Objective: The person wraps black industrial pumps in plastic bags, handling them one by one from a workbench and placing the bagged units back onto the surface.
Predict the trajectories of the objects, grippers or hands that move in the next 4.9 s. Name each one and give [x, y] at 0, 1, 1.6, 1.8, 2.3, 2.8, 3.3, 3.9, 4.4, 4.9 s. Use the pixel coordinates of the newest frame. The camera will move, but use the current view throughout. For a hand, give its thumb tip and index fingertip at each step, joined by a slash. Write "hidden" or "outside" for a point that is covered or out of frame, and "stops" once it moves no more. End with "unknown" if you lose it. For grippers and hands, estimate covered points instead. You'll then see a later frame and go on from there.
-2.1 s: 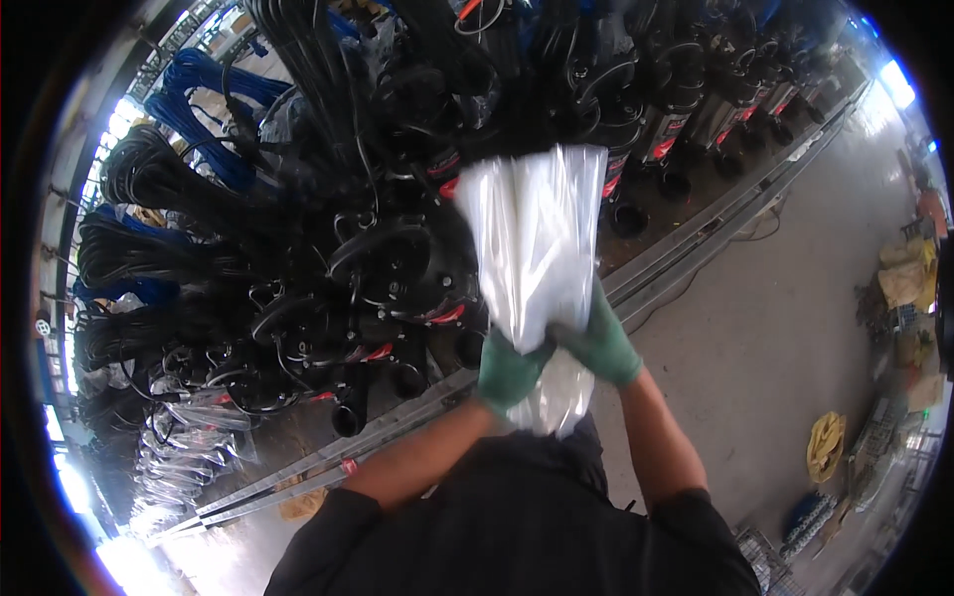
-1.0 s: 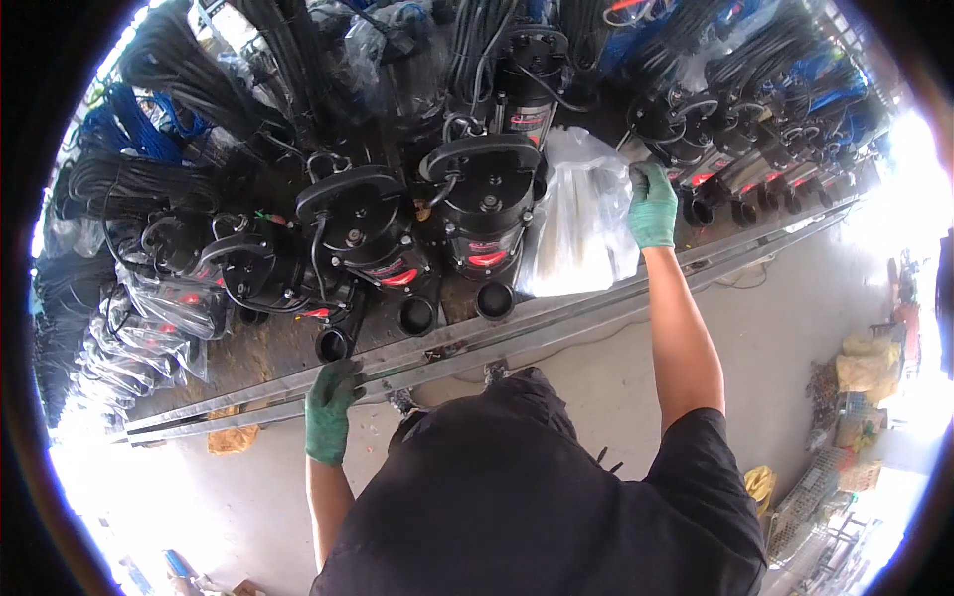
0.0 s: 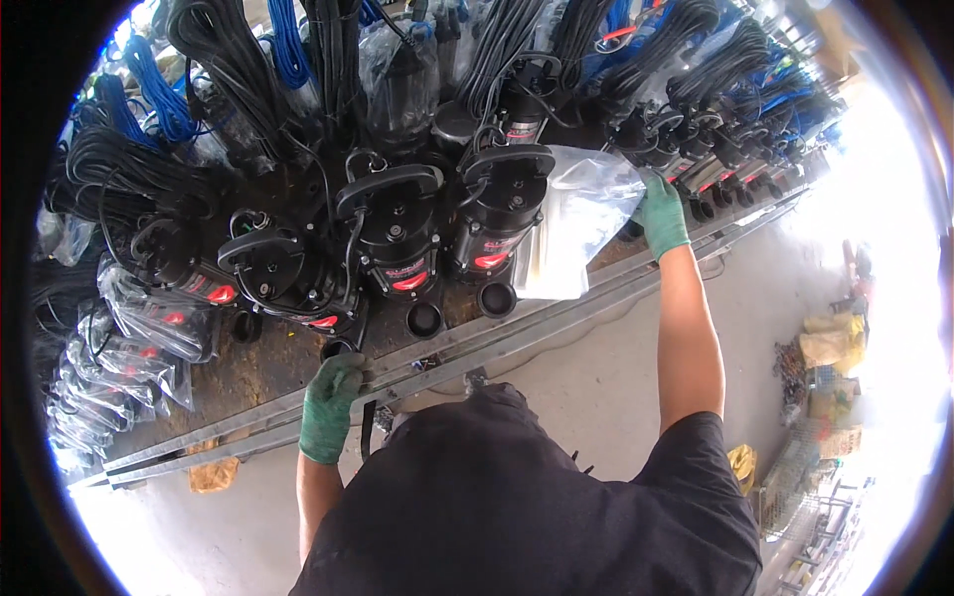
clear plastic bag: [593, 197] [461, 249] [328, 364] [334, 380] [359, 375] [369, 401] [306, 415] [299, 404] [303, 421] [302, 395]
clear plastic bag: hidden hidden hidden hidden hidden [505, 383] [410, 401] [397, 429] [390, 444] [259, 404]
left hand: [359, 375]/[361, 360] [323, 366]/[366, 312] [270, 362]/[287, 360] [277, 377]/[282, 372] [264, 395]/[255, 378] [301, 399]/[302, 397] [245, 409]/[253, 397] [220, 401]/[226, 390] [231, 407]/[242, 412] [248, 407]/[254, 409]
right hand: [633, 175]/[631, 168] [411, 316]/[394, 294] [292, 408]/[309, 386] [288, 404]/[292, 393] [529, 306]/[530, 289] [352, 435]/[358, 421] [319, 395]/[323, 383] [344, 355]/[340, 348] [323, 391]/[325, 386] [192, 305]/[179, 282]

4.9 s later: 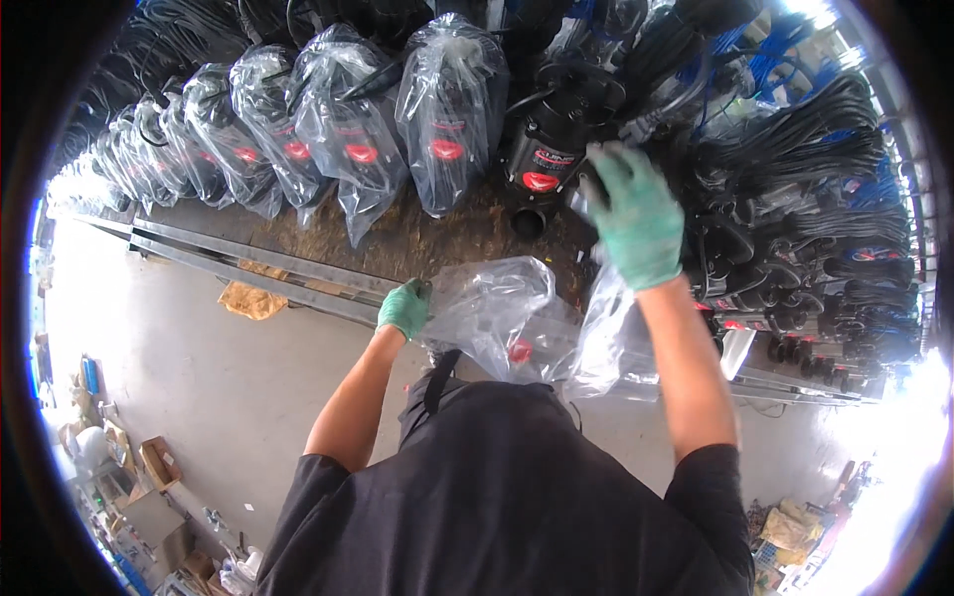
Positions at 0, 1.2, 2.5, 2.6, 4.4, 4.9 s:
clear plastic bag: [499, 313] [520, 367] [486, 330] [487, 330] [510, 333] [535, 227]
clear plastic bag: [611, 335] [621, 255] [546, 328] [545, 329] hidden [602, 304]
black pump with red label: [555, 145] [546, 200] [493, 274] [492, 274] [563, 283] [538, 225]
left hand: [426, 285]/[423, 289] [480, 325]/[472, 328] [458, 258]/[460, 261] [456, 255]/[457, 256] [551, 207]/[546, 207] [559, 96]/[589, 50]
right hand: [583, 186]/[593, 155] [529, 78]/[551, 75] [494, 206]/[525, 219] [495, 210]/[525, 223] [613, 293]/[629, 296] [529, 176]/[554, 165]

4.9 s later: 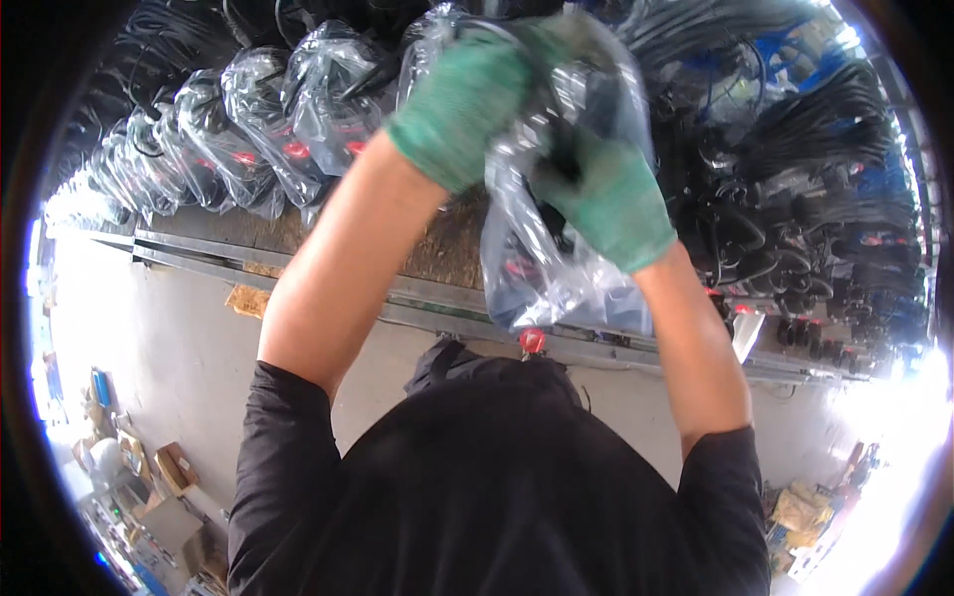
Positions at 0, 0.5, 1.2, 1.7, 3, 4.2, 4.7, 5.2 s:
clear plastic bag: [544, 223] [519, 178] [523, 222] [521, 249] [537, 230] [552, 237] [543, 245] [559, 234]
clear plastic bag: [614, 295] [623, 275] [591, 382] [607, 416] [585, 326] [570, 353] [573, 313] [582, 365]
black pump with red label: [549, 223] [531, 239] [531, 239] [531, 239] [531, 239] [531, 239] [537, 241] [541, 233]
left hand: [562, 87]/[590, 38] [443, 35]/[475, 53] [429, 216]/[466, 168] [529, 254]/[572, 209] [509, 200]/[540, 156] [558, 208]/[564, 192] [543, 210]/[561, 170] [536, 171]/[565, 158]
right hand: [534, 170]/[558, 156] [662, 237]/[672, 192] [595, 357]/[593, 347] [578, 265]/[563, 195] [617, 212]/[597, 209] [564, 237]/[540, 265] [586, 195]/[610, 167] [551, 308]/[569, 289]

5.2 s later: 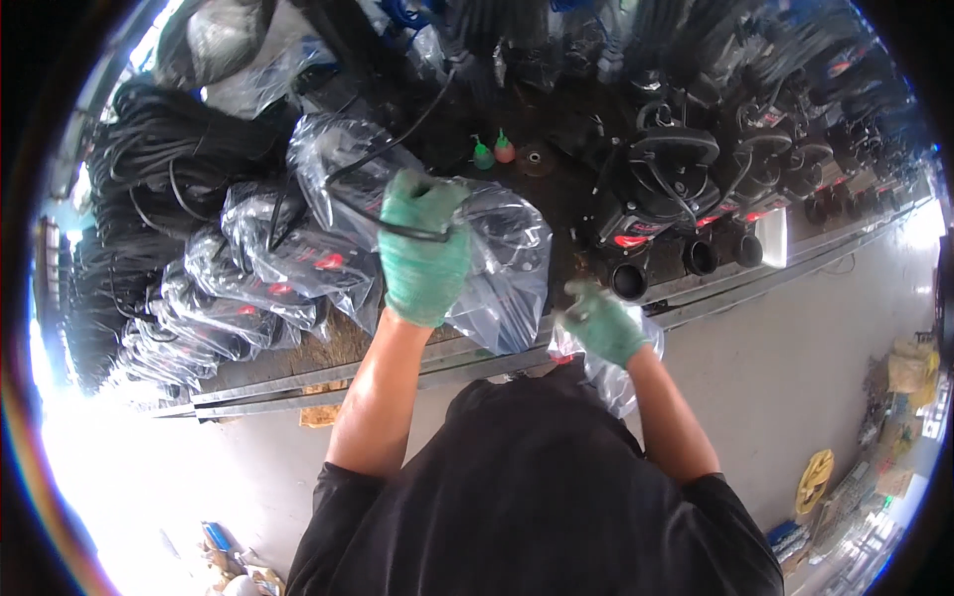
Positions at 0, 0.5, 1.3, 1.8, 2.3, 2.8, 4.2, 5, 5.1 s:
clear plastic bag: [492, 268] [459, 198] [477, 204] stops
clear plastic bag: [611, 358] [551, 322] [647, 318] [664, 363] [689, 418] [713, 408] [694, 330] [683, 343] [677, 348]
black pump with red label: [489, 268] [461, 201] [476, 205] stops
left hand: [448, 219]/[464, 193] [411, 126]/[415, 102] [565, 295]/[559, 285] [541, 362]/[564, 353] [617, 396]/[626, 391] [590, 376]/[573, 369] [614, 359]/[609, 348] [584, 363]/[585, 351] [585, 366]/[588, 352]
right hand: [555, 319]/[569, 290] [504, 257]/[499, 241] [690, 226]/[650, 215] [727, 311]/[708, 298] [725, 387]/[716, 339] [710, 400]/[722, 383] [719, 291]/[711, 302] [686, 151]/[665, 113] [652, 132]/[645, 112]

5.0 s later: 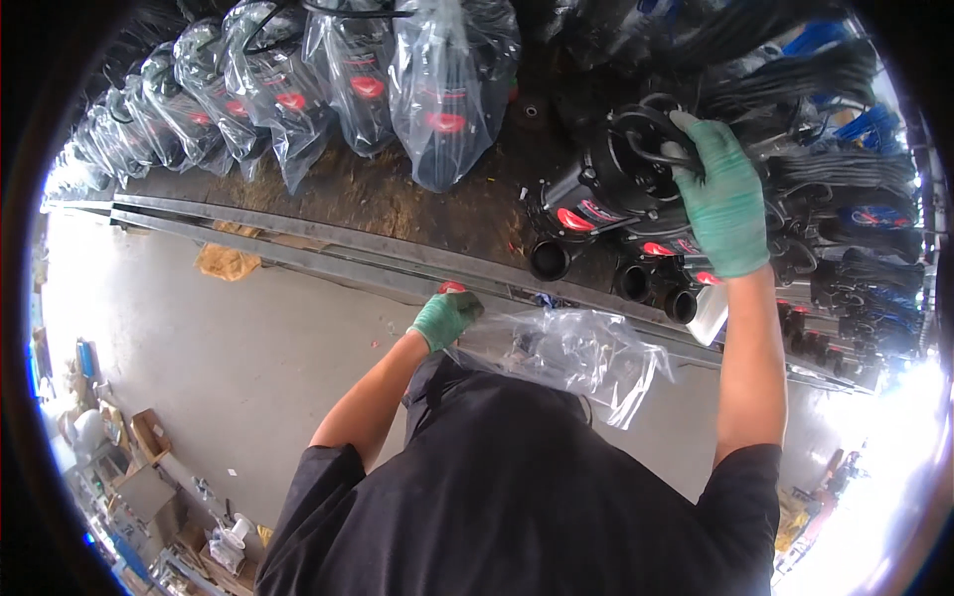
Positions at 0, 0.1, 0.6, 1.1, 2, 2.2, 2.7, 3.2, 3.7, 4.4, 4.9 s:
clear plastic bag: [574, 355] [566, 356] [560, 354] [520, 322] [480, 323] [475, 324] [480, 321] [492, 329] [465, 309] [475, 327] [545, 250]
black pump with red label: [611, 182] [609, 178] [558, 212] [587, 177] [514, 259] [517, 262] [518, 272] [522, 275] [527, 296] [551, 306] [597, 346]
left hand: [470, 322]/[477, 311] [469, 325]/[480, 313] [469, 324]/[468, 321] [492, 213]/[494, 208] [458, 245]/[454, 241] [446, 282]/[442, 272] [427, 216]/[430, 236] [457, 331]/[461, 330] [428, 224]/[428, 212] [474, 252]/[476, 246] [562, 174]/[559, 177]
right hand: [677, 159]/[677, 114] [653, 123]/[658, 104] [579, 109]/[616, 118] [611, 34]/[632, 32] [536, 248]/[523, 211] [537, 242]/[527, 206] [538, 237]/[526, 202] [530, 233]/[519, 204] [554, 323]/[534, 300] [616, 378]/[606, 359] [610, 429]/[594, 425]

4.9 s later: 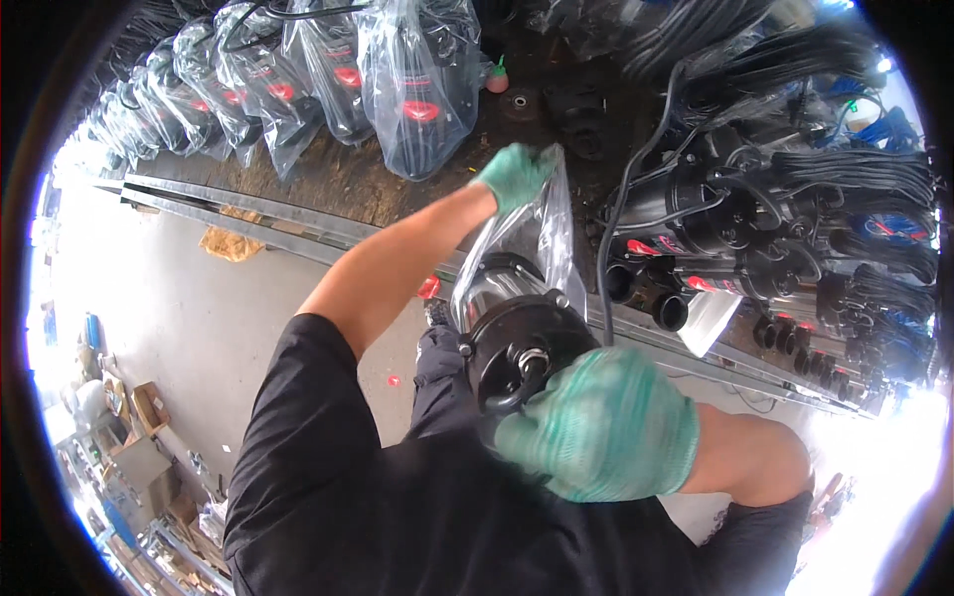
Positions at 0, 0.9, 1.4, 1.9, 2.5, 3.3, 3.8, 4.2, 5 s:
clear plastic bag: [529, 246] [504, 141] [564, 155] [578, 181] [545, 254] [560, 241] [567, 222] [508, 183] [523, 100]
black pump with red label: [519, 335] [584, 245] [584, 245] [584, 245] [584, 245] [581, 243] [593, 220] [516, 181] [531, 102]
left hand: [551, 169]/[550, 172] outside [441, 145]/[461, 62] [581, 221]/[609, 120] [601, 224]/[644, 185] [563, 239]/[622, 165] [568, 161]/[603, 144] [561, 123]/[583, 113] [515, 0]/outside
right hand: [543, 434]/[524, 427] [632, 268]/[630, 247] [713, 216]/[707, 209] [652, 194]/[637, 158] [648, 244]/[627, 162] [598, 194]/[598, 201] [602, 242]/[600, 243] [469, 250]/[502, 216] [719, 316]/[735, 299]

